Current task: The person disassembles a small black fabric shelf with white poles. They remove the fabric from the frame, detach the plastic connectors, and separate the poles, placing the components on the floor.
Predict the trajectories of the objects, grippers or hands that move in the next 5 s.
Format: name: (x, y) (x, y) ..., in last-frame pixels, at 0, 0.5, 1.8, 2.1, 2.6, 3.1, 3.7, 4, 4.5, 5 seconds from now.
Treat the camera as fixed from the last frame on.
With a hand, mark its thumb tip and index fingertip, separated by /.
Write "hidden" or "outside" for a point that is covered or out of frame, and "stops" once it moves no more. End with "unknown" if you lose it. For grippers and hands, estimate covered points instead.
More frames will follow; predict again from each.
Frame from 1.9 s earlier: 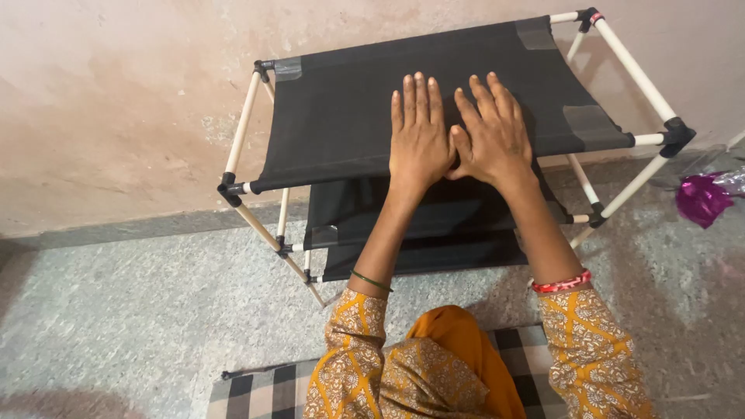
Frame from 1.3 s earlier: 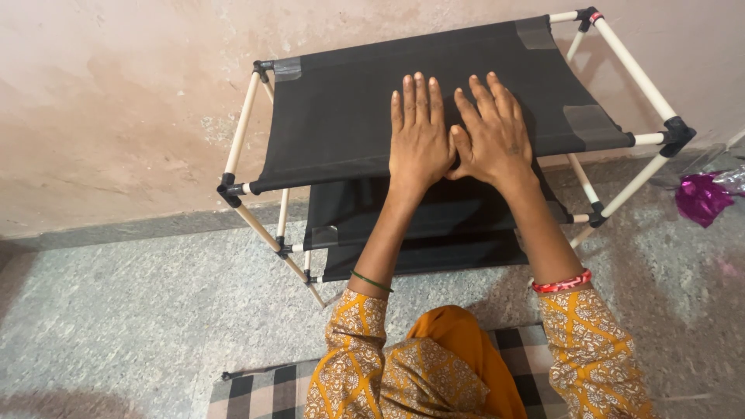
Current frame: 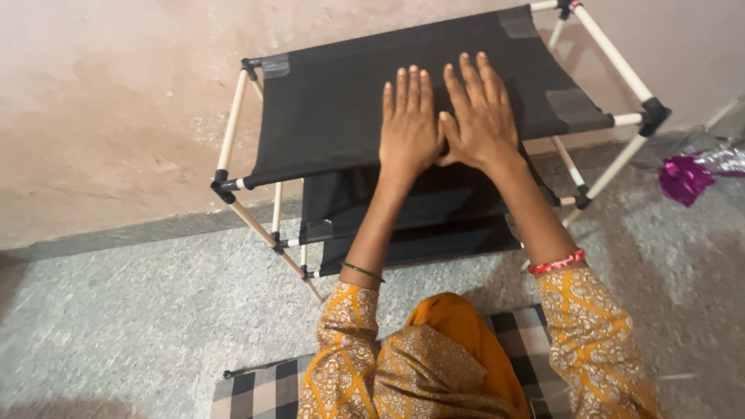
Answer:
black plastic corner connector: (653, 115) (653, 115) (688, 117) (693, 109) (700, 115) (693, 112) (706, 111) (712, 116) (707, 115) (716, 136)
white plastic pole: (616, 166) (616, 166) hidden hidden hidden hidden hidden hidden hidden (695, 162)
white plastic pole: (612, 54) (612, 54) (612, 54) (612, 54) (612, 54) (612, 54) (612, 54) (657, 43) (661, 41) (668, 37)
left hand: (441, 114)/(421, 73) (469, 140)/(458, 99) (658, 123)/(642, 126) (679, 127)/(715, 94) (673, 118)/(665, 113) (682, 132)/(645, 132) (689, 71)/(674, 102) (691, 76)/(705, 90) (683, 78)/(700, 86) (691, 58)/(710, 69)
right hand: (442, 115)/(453, 68) (638, 127)/(677, 87) (643, 109)/(711, 102) (635, 124)/(653, 105) (661, 117)/(715, 105) (667, 116)/(723, 101) (685, 113)/(707, 100) (682, 113)/(700, 103) (675, 120)/(697, 109) (691, 144)/(723, 127)

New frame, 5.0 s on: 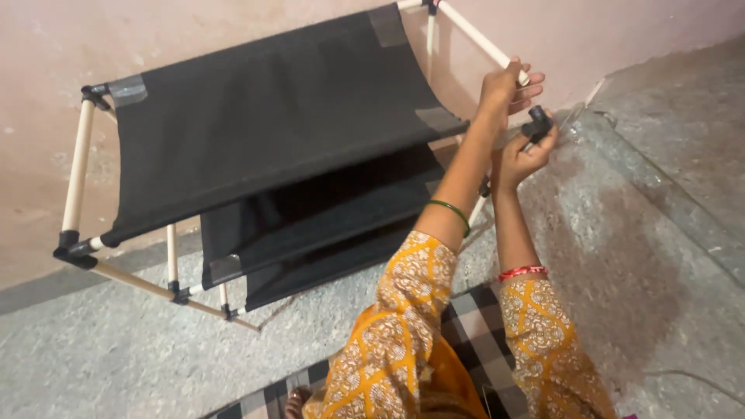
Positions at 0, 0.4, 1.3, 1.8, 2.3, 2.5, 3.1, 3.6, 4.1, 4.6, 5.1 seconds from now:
black plastic corner connector: (537, 125) (527, 112) (520, 103) (519, 111) (535, 117) (528, 110) (522, 109) (389, 260) (372, 261) (347, 310) (358, 337)
white plastic pole: (524, 149) hidden hidden (511, 137) (513, 156) (508, 153) (504, 177) (407, 312) (405, 293) (409, 305) (400, 310)
left hand: (516, 57)/(532, 65) (541, 123)/(534, 87) (530, 116)/(518, 88) (518, 132)/(497, 97) (468, 204)/(471, 188) (465, 204)/(469, 185) (455, 187)/(454, 173) (395, 267)/(394, 237) (369, 268)/(359, 251) (355, 307)/(351, 296) (368, 331)/(360, 331)
right hand: (527, 130)/(546, 114) (510, 123)/(524, 116) (501, 139)/(500, 128) (495, 139)/(489, 139) (503, 136)/(500, 160) (502, 135)/(502, 159) (504, 154)/(498, 175) (406, 290)/(407, 314) (390, 288)/(392, 285) (409, 297)/(395, 289) (407, 327)/(388, 299)

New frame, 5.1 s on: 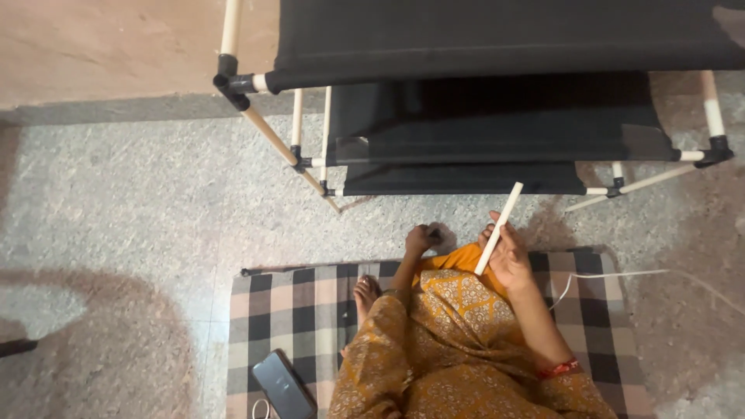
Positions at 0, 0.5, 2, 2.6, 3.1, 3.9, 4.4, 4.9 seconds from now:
black fabric shelf panel with rod: (495, 33) (495, 33) (495, 33) outside outside outside stops
white plastic pole: (498, 229) (392, 242) (362, 222) stops
white plastic pole: hidden hidden hidden hidden hidden outside outside (661, 66)
black plastic corner connector: (232, 83) (232, 83) (200, 5) outside outside outside outside outside
left hand: (443, 234)/(434, 230) (384, 262)/(382, 268) (256, 57)/(264, 49) (234, 49)/(246, 53) (246, 49)/(256, 50) (235, 40)/(250, 43) (235, 45)/(249, 51) (236, 49)/(245, 41)
right hand: (507, 250)/(492, 215) (413, 244)/(411, 231) (390, 196)/(385, 188) (259, 35)/(243, 7) (267, 32)/(254, 19) outside outside (691, 121)/(706, 99)

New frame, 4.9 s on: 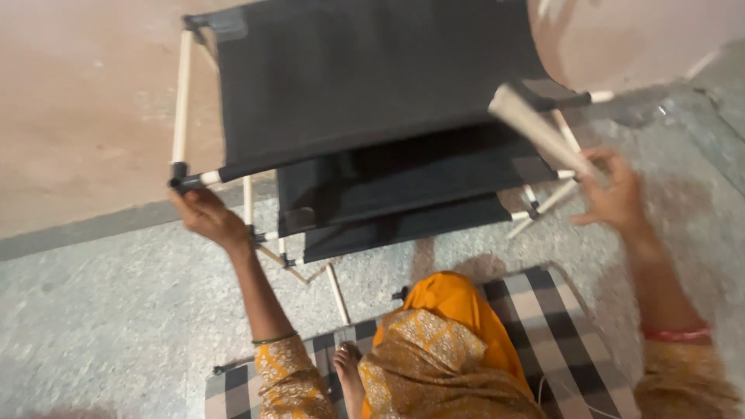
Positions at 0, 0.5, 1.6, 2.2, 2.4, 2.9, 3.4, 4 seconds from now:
black fabric shelf panel with rod: (382, 70) (382, 70) (382, 70) (382, 70) (382, 70) (359, 72) (355, 61) (351, 70)
white plastic pole: (542, 136) (495, 266) (501, 277) hidden hidden hidden hidden hidden
black plastic corner connector: (182, 180) (169, 196) (168, 192) (160, 184) (168, 182) (170, 182) (165, 175) (169, 186)
left hand: (183, 195)/(190, 181) (178, 212)/(167, 190) (180, 203)/(179, 192) (167, 194)/(170, 182) (174, 194)/(179, 184) (179, 194)/(168, 177) (176, 191)/(161, 175) (168, 196)/(188, 183)
right hand: (578, 174)/(582, 156) (525, 274)/(517, 263) (487, 235)/(479, 226) (346, 156)/(336, 130) (226, 180)/(204, 162) (176, 199)/(153, 178) (170, 194)/(148, 175) (209, 183)/(188, 142)

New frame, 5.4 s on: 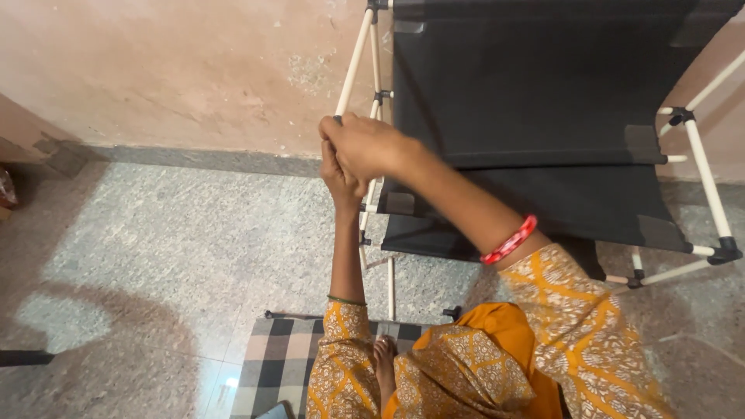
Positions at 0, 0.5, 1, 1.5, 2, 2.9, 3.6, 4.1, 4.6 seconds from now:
black plastic corner connector: (336, 125) (336, 134) (335, 127) (342, 124) (350, 120) (359, 132) (374, 138) (378, 135) (376, 128)
white plastic pole: (354, 63) (354, 63) (354, 63) (354, 63) (362, 53) (367, 56) (373, 63) (377, 61) (375, 53)
left hand: (352, 148)/(342, 137) (354, 141)/(346, 136) (345, 158)/(350, 153) (348, 151)/(340, 145) (311, 148)/(345, 141) (364, 76)/(372, 91) (373, 77)/(379, 97) (378, 80)/(370, 98) (378, 73)/(373, 94)
right hand: (342, 167)/(335, 135) (317, 138)/(335, 131) (324, 136)/(329, 129) (329, 121)/(334, 121) (336, 124)/(357, 96) (340, 137)/(358, 104) (355, 135)/(364, 130) (354, 133)/(366, 151) (361, 133)/(380, 147)

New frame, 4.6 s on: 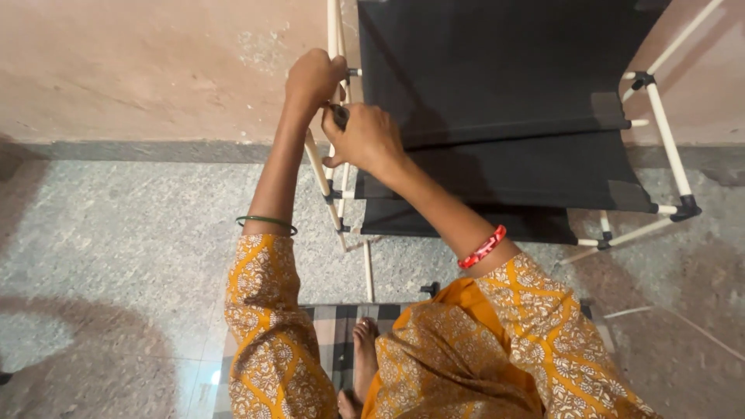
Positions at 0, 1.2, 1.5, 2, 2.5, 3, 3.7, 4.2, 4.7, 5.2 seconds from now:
black plastic corner connector: (339, 115) (482, 272) (455, 283) (437, 302) (423, 291) stops
white plastic pole: (334, 41) (332, 91) (331, 83) (329, 68) (328, 52) (304, 58) (305, 73) (302, 63) (310, 82) (308, 65)
left hand: (338, 61)/(335, 83) (350, 93)/(342, 84) (349, 92)/(344, 111) (326, 102)/(332, 119) (317, 83)/(326, 75) (313, 33)/(312, 26) (318, 18)/(316, 16) (315, 19)/(313, 18) (310, 18)/(310, 15) (310, 10)/(319, 15)
right hand: (324, 121)/(345, 135) (482, 266)/(480, 264) (453, 279)/(454, 274) (437, 303)/(438, 296) (419, 165)/(409, 160) (341, 47)/(293, 36) (293, 92)/(301, 82) (323, 52)/(304, 67) (289, 99)/(307, 92) (366, 61)/(321, 64)

